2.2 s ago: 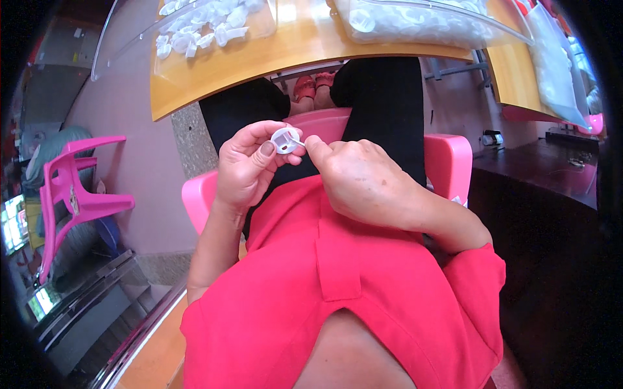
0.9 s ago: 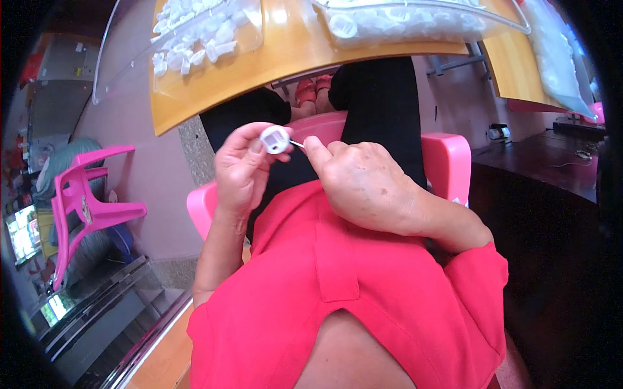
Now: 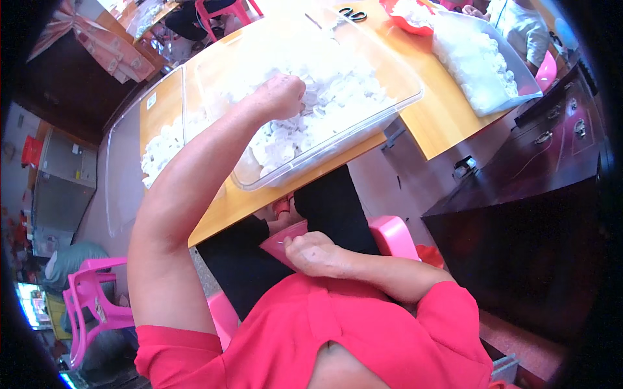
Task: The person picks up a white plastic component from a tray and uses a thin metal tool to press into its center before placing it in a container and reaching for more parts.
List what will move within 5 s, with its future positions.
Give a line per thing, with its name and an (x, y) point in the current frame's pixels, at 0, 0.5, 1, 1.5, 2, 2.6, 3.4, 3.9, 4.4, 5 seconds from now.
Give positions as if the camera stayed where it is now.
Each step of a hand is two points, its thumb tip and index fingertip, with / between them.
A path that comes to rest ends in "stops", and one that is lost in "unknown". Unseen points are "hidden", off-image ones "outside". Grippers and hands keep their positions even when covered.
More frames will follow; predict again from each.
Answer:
round white plastic component: hidden (289, 96) (254, 145) (254, 274) (249, 292) (239, 292) (245, 288) (246, 279) (250, 281) (255, 283)
thin metal tool: (283, 243) (280, 239) (277, 235) (256, 255) (245, 273) (255, 282) (257, 285) (259, 277) (262, 275) (265, 279)
left hand: (298, 108)/(298, 101) (289, 101)/(292, 89) (250, 157)/(251, 126) (262, 283)/(257, 282) (246, 298)/(240, 275) (238, 302)/(233, 276) (243, 296)/(241, 276) (241, 286)/(240, 264) unknown
right hand: (298, 255)/(294, 246) (303, 253)/(299, 245) (293, 243)/(283, 238) (263, 272)/(255, 270) (254, 288)/(242, 279) (284, 293)/(254, 285) (279, 296)/(255, 283) (284, 288)/(259, 272) (289, 290)/(263, 269) (291, 290)/(270, 272)

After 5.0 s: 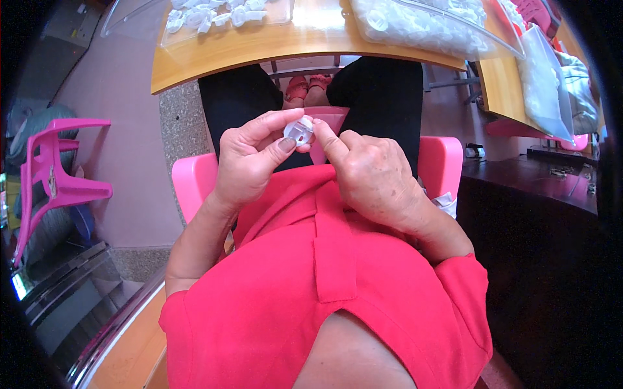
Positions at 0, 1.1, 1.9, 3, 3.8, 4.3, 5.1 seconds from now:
round white plastic component: (298, 131) (290, 119) (291, 118) (294, 125) (287, 121) (295, 129) (301, 134)
left hand: (294, 141)/(301, 111) (285, 132)/(288, 100) (293, 133)/(287, 100) (300, 137)/(299, 112) (284, 135)/(287, 106) (283, 133)/(298, 110) (289, 134)/(303, 115)
right hand: (342, 159)/(324, 123) (324, 147)/(311, 133) (323, 142)/(304, 116) (324, 156)/(317, 126) (342, 152)/(322, 122) (340, 158)/(325, 123) (333, 162)/(327, 129)

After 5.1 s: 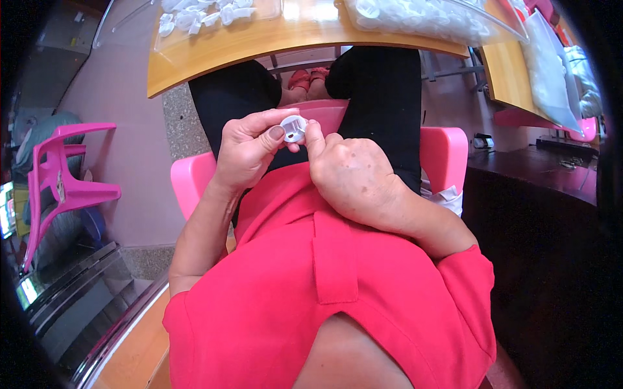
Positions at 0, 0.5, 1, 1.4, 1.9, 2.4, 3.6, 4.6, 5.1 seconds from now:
round white plastic component: (293, 129) (284, 126) (291, 130) (298, 141) (301, 147) (180, 7) hidden hidden hidden
thin metal tool: (305, 131) (306, 128) (303, 135) (306, 147) (307, 152) (327, 105) hidden (341, 66) (338, 67)
left hand: (280, 130)/(294, 110) (265, 118)/(293, 107) (274, 126)/(293, 113) (290, 136)/(304, 126) (296, 139)/(306, 133) (176, 25)/(173, 5) (451, 166)/(474, 163) outside outside
right hand: (328, 156)/(320, 123) (343, 157)/(325, 122) (336, 157)/(326, 140) (334, 163)/(326, 149) (328, 168)/(327, 156) (353, 137)/(348, 114) (350, 82)/(345, 81) (357, 77)/(355, 78) (354, 76)/(351, 78)

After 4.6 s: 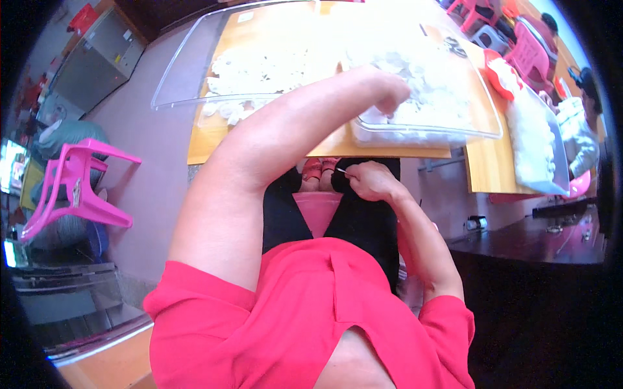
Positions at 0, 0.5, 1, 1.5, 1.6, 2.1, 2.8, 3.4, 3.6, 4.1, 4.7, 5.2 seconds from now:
round white plastic component: hidden hidden (411, 84) (322, 175) (316, 188) (285, 233) (279, 222) (282, 223) (281, 224) (281, 224) (286, 220) (289, 223)
thin metal tool: (344, 171) (342, 171) (345, 168) (341, 174) (340, 181) (282, 210) (293, 228) (295, 229) (295, 228) (294, 226) (301, 219) (302, 223)
left hand: (387, 114)/(387, 105) (383, 108)/(384, 112) (412, 86)/(412, 81) (301, 173)/(319, 153) (298, 184)/(313, 168) (281, 222)/(287, 214) (262, 223)/(278, 206) (268, 225)/(282, 209) (272, 227)/(283, 210) (275, 230)/(280, 212) (278, 224)/(286, 208) (283, 227)/(290, 210)
right hand: (354, 182)/(354, 181) (353, 180)/(351, 181) (356, 178)/(353, 179) (344, 190)/(333, 191) (335, 195)/(328, 197) (299, 227)/(301, 227) (319, 244)/(295, 221) (320, 248)/(299, 222) (321, 245)/(298, 220) (315, 243)/(293, 217) (321, 238)/(304, 214) (326, 242)/(309, 218)

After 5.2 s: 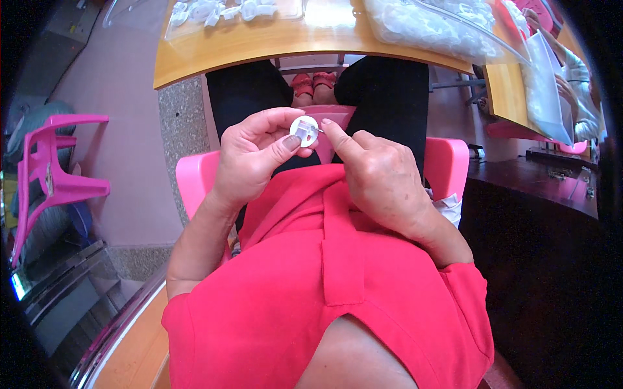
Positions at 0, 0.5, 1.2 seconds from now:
round white plastic component: (304, 131) (303, 137) (309, 148)
thin metal tool: (321, 130) (317, 136) (321, 149)
left hand: (296, 138)/(302, 114) (295, 144)/(304, 119) (306, 151)/(314, 134)
right hand: (355, 156)/(331, 123) (352, 159)/(328, 127) (347, 164)/(343, 147)

